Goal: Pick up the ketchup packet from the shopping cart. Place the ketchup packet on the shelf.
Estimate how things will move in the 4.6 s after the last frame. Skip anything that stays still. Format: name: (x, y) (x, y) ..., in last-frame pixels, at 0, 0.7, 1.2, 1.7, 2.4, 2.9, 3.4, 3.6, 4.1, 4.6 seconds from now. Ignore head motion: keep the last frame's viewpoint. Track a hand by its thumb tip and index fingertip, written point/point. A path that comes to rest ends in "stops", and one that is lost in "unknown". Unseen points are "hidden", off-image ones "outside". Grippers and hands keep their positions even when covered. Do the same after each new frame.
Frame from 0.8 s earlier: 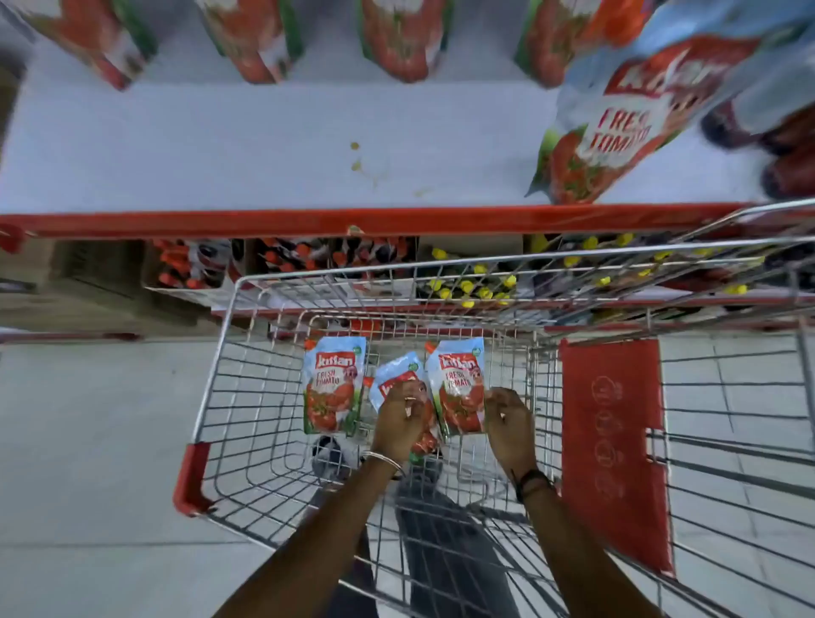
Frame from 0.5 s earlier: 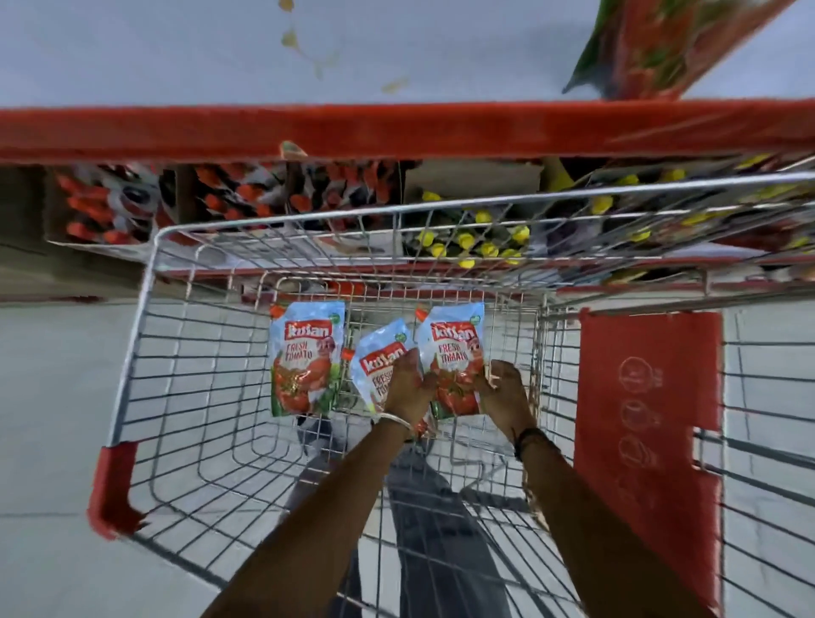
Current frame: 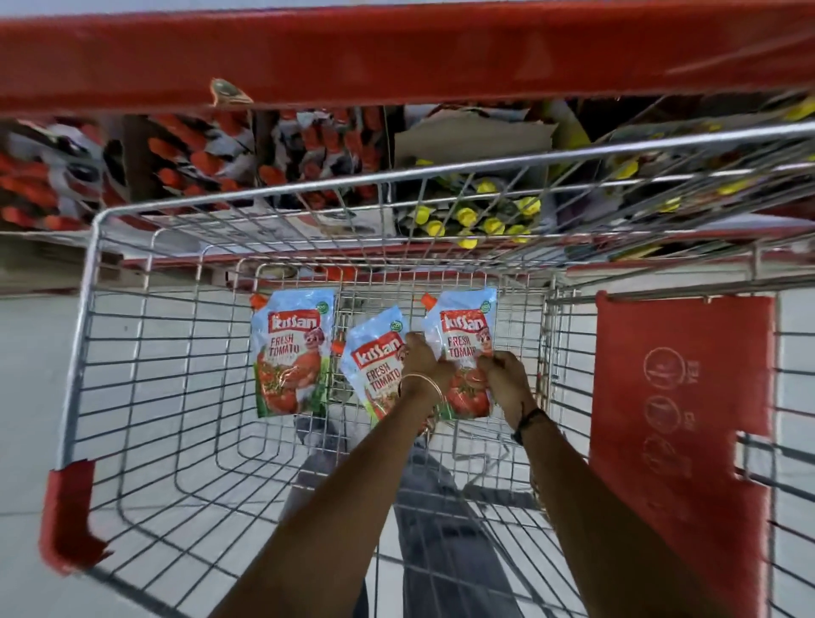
blue and red ketchup pouch: (462, 350) (426, 368) hidden outside outside outside stops
blue and red ketchup pouch: (379, 367) (379, 367) (379, 367) (379, 367) (379, 367) (379, 367) (386, 375) (391, 375) (339, 353) outside
left hand: (452, 364)/(422, 341) (388, 412)/(339, 372) unknown
right hand: (473, 352)/(471, 360) (467, 416)/(469, 392) unknown

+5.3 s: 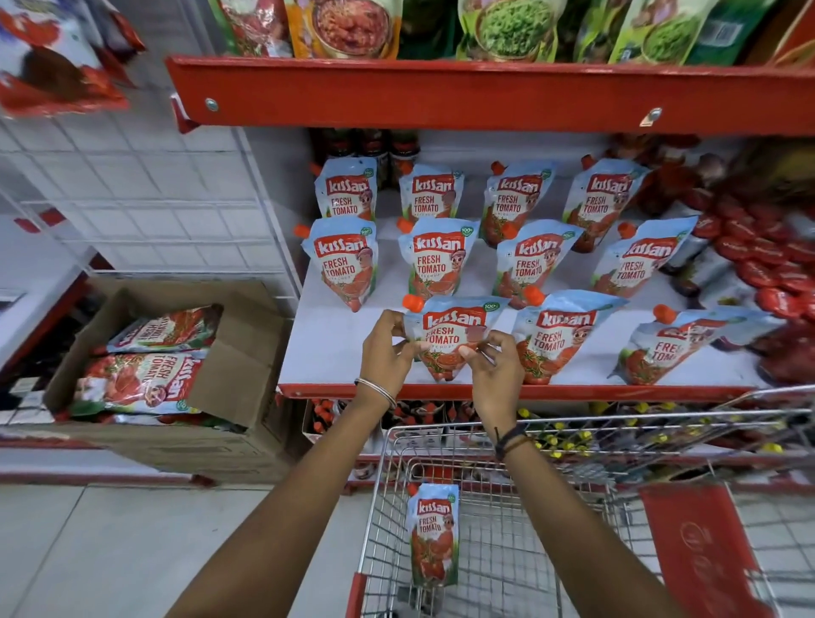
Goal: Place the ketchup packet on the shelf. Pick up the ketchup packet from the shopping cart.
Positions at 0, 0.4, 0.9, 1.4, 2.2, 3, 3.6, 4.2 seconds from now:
blue and red ketchup pouch: (434, 533) (434, 533) (434, 533) (434, 523) (450, 534) (412, 470) (329, 337) (341, 338)
left hand: (426, 340)/(410, 330) (425, 352)/(409, 335) (423, 462)/(421, 453) (434, 533)/(430, 535) (448, 538)/(436, 533) (397, 486)/(381, 472) (314, 345)/(291, 333) (319, 343)/(309, 332)
right hand: (466, 346)/(480, 338) (460, 359)/(476, 348) (470, 480)/(476, 470) (445, 538)/(453, 546) (454, 544)/(454, 542) (427, 483)/(439, 470) (346, 342)/(367, 336) (353, 345)/(369, 338)

